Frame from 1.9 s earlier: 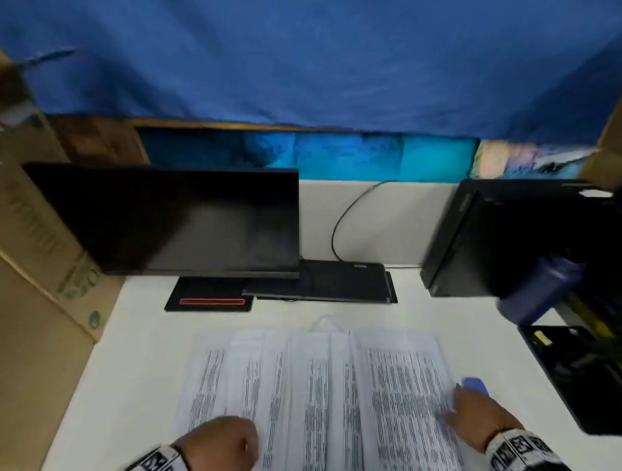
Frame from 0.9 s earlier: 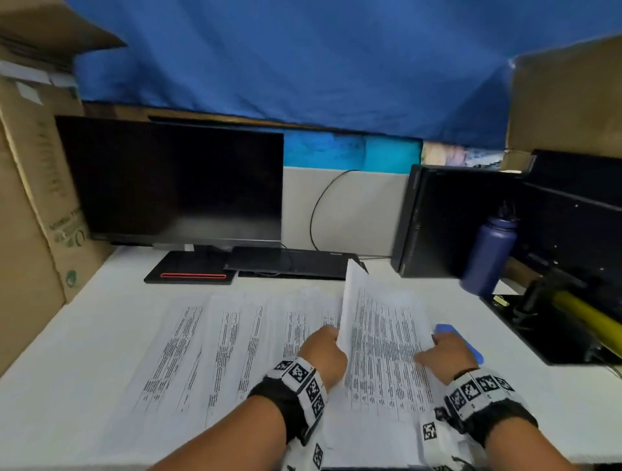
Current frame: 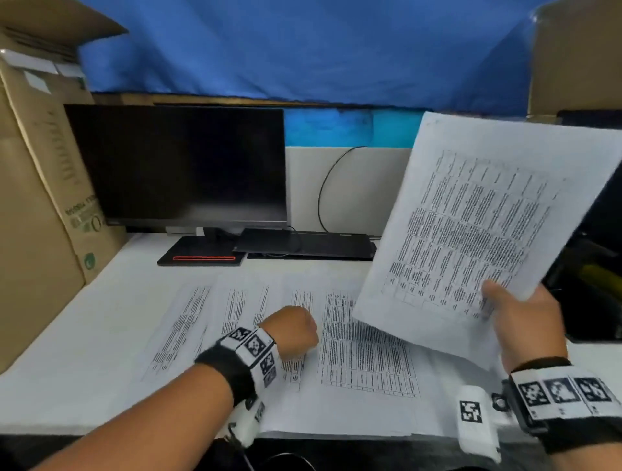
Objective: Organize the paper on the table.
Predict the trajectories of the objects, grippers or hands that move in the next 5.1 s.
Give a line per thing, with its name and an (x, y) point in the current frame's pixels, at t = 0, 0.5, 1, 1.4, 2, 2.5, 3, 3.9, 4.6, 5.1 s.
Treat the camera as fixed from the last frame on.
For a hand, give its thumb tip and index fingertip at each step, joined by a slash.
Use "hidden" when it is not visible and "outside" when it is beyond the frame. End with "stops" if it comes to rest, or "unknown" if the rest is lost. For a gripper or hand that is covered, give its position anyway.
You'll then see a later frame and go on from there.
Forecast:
stack of printed paper: (478, 238) (462, 258) (404, 272) (390, 263) (383, 288) (376, 290) (444, 264) (441, 263) (402, 257) (368, 293)
printed paper sheets: (362, 357) (361, 362) (316, 276) (297, 212) hidden hidden hidden hidden hidden hidden
printed paper sheets: hidden hidden hidden hidden hidden hidden (331, 356) (328, 343) (306, 210) hidden
left hand: (315, 333)/(313, 342) (317, 340)/(314, 337) (310, 300)/(306, 286) (305, 290)/(311, 276) (308, 296)/(313, 279) (313, 322)/(323, 315) (299, 368)/(276, 362) (283, 350)/(274, 300) (321, 296)/(311, 276) (295, 324)/(304, 308)
right hand: (486, 279)/(494, 266) (475, 299)/(476, 307) (426, 306)/(424, 292) (419, 295)/(420, 271) (441, 291)/(429, 280) (415, 305)/(412, 293) (466, 290)/(474, 272) (467, 289)/(474, 272) (427, 283)/(442, 266) (435, 310)/(422, 295)

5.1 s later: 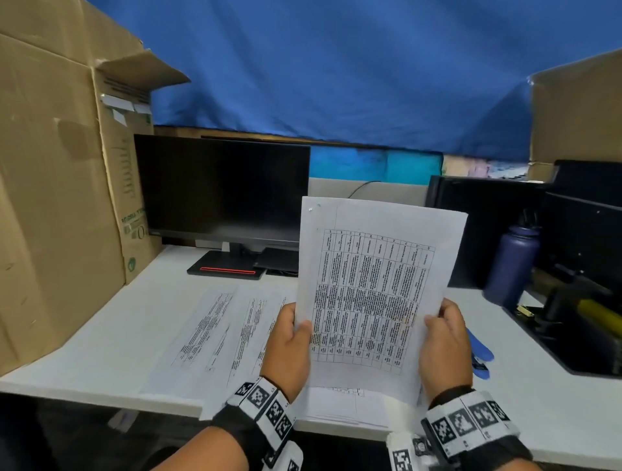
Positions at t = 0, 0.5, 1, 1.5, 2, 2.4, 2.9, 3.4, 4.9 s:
stack of printed paper: (372, 299) (369, 301) (220, 264) (152, 274) (159, 276) (236, 279) (345, 257) (338, 300) (352, 298)
printed paper sheets: (348, 404) (348, 404) (348, 404) (319, 347) (337, 279) (334, 262) (359, 249) hidden hidden
left hand: (308, 321)/(317, 309) (313, 331)/(321, 324) (202, 310)/(208, 298) (146, 327)/(155, 310) (149, 328)/(158, 312) (207, 313)/(217, 302) (267, 299)/(279, 286) (283, 325)/(291, 301) (289, 298)/(298, 286)
right hand: (429, 319)/(418, 304) (422, 323)/(408, 319) (364, 347)/(365, 341) (350, 362)/(369, 356) (382, 281)/(383, 273) (368, 287)/(361, 273) (376, 295)/(380, 276) (374, 313)/(373, 295) (386, 312)/(378, 296)

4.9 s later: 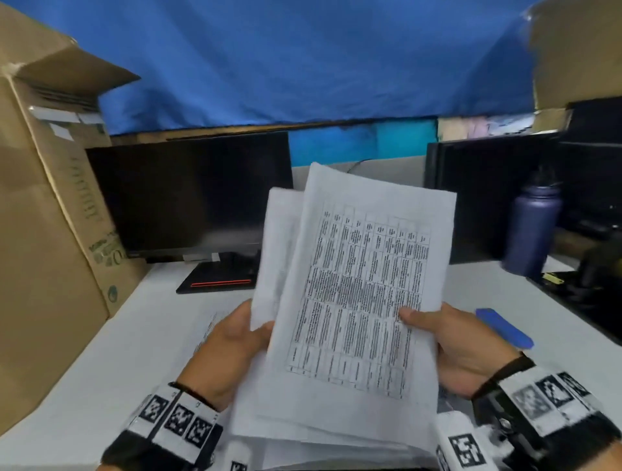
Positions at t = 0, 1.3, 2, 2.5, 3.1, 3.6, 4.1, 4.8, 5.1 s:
stack of printed paper: (360, 306) (392, 274) (401, 272) (414, 258) (359, 275) (353, 275) (344, 311) (339, 315) (338, 314)
printed paper sheets: hidden (304, 384) (305, 388) (290, 362) (244, 246) hidden hidden hidden hidden
left hand: (284, 319)/(293, 301) (256, 367)/(246, 351) (248, 388)/(251, 373) (248, 341)/(251, 309) (262, 288)/(270, 280) (270, 309)/(272, 296) (257, 327)/(273, 321) (264, 321)/(256, 300) (251, 328)/(256, 312)
right hand: (403, 315)/(390, 296) (423, 284)/(430, 271) (430, 279)/(439, 269) (442, 269)/(451, 264) (407, 295)/(394, 273) (391, 297)/(415, 270) (423, 305)/(401, 297) (414, 294)/(407, 271) (428, 301)/(403, 292)

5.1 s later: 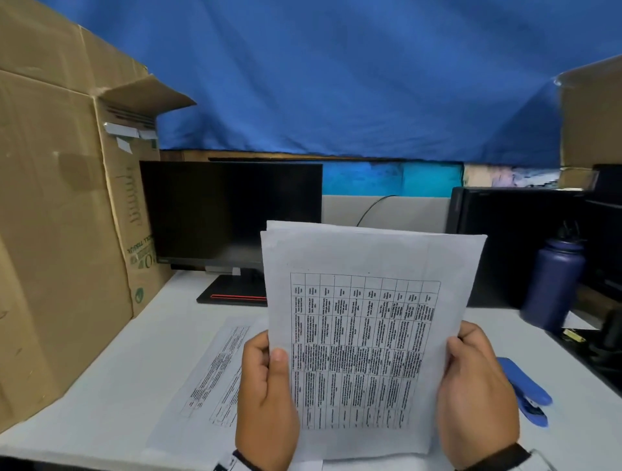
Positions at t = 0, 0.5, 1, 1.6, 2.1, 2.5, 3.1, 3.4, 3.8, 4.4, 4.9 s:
stack of printed paper: (364, 345) (360, 347) (356, 348) (435, 294) (442, 289) (447, 289) (436, 277) (445, 263) (444, 263) (370, 319) (353, 338)
printed paper sheets: (214, 379) (214, 379) (214, 379) (268, 396) (268, 382) (257, 373) (254, 287) (285, 339) (283, 282) hidden hidden
left hand: (281, 347)/(288, 332) (287, 368)/(294, 353) (305, 387)/(311, 372) (249, 394)/(229, 357) (222, 376)/(208, 363) (211, 359)/(201, 327) (203, 308)/(211, 292) (245, 357)/(253, 349) (249, 311)/(255, 294) (309, 350)/(308, 331) (289, 363)/(292, 343)
right hand: (452, 343)/(428, 332) (432, 348)/(421, 334) (417, 362)/(396, 347) (475, 320)/(473, 305) (479, 318)/(478, 306) (483, 317)/(482, 306) (475, 311)/(473, 293) (483, 304)/(482, 289) (480, 305)/(477, 287) (419, 337)/(421, 321) (423, 348)/(412, 340)

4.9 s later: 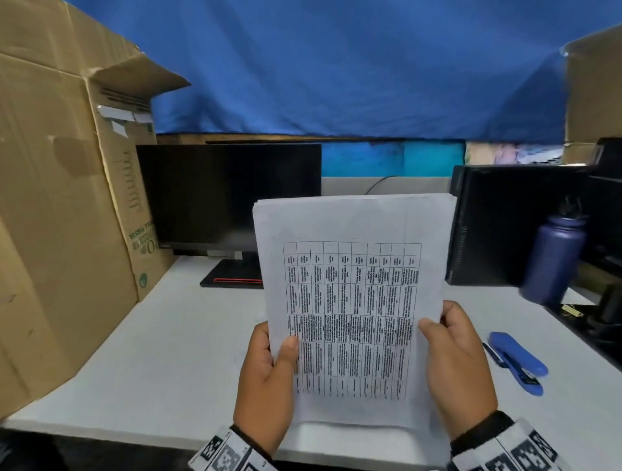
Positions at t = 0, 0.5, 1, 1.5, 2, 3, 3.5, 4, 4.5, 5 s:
stack of printed paper: (354, 313) (354, 324) (353, 324) (309, 298) (338, 253) (361, 323) (361, 320) (363, 327) (363, 333) (369, 319)
left hand: (292, 338)/(294, 319) (287, 368)/(292, 351) (296, 395)/(307, 373) (220, 274)/(232, 274) (236, 224)/(138, 147) (291, 298)/(298, 281) (292, 260)/(301, 248) (290, 291)/(306, 277) (288, 299)/(302, 286) (281, 290)/(292, 287)
right hand: (422, 321)/(411, 313) (442, 303)/(441, 272) (443, 261)/(429, 239) (404, 277)/(386, 209) (413, 270)/(411, 274) (446, 287)/(432, 272) (452, 242)/(444, 240) (452, 258)/(434, 261) (449, 268)/(439, 255) (465, 252)/(467, 233)

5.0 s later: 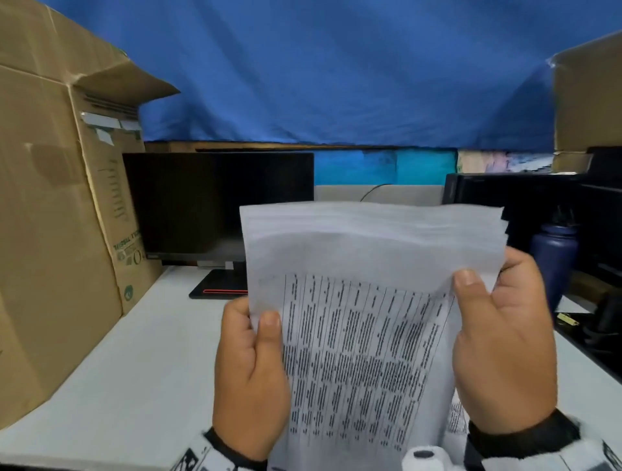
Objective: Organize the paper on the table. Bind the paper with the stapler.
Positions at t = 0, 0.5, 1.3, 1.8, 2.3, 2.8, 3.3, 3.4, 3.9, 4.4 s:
stack of printed paper: (364, 340) (343, 340) (351, 341) (347, 334) (348, 334) (351, 346) (350, 361) (344, 367) (238, 381) (261, 419)
blue stapler: (528, 382) (528, 382) (528, 382) (528, 382) (528, 382) (528, 382) (528, 382) (528, 382) (528, 382) (468, 306)
left hand: (269, 308)/(281, 306) (269, 335)/(270, 315) (267, 331)/(287, 322) (253, 325)/(272, 326) (256, 310)/(276, 306) (268, 336)/(285, 327) (264, 328)/(279, 335) (260, 332)/(273, 346) (171, 354)/(185, 357) (200, 381)/(181, 407)
right hand: (464, 267)/(466, 248) (424, 295)/(412, 279) (436, 294)/(414, 280) (430, 292)/(416, 294) (441, 277)/(434, 260) (434, 288)/(422, 284) (430, 290)/(421, 291) (421, 298)/(410, 298) (489, 330)/(500, 329) (478, 319)/(486, 330)

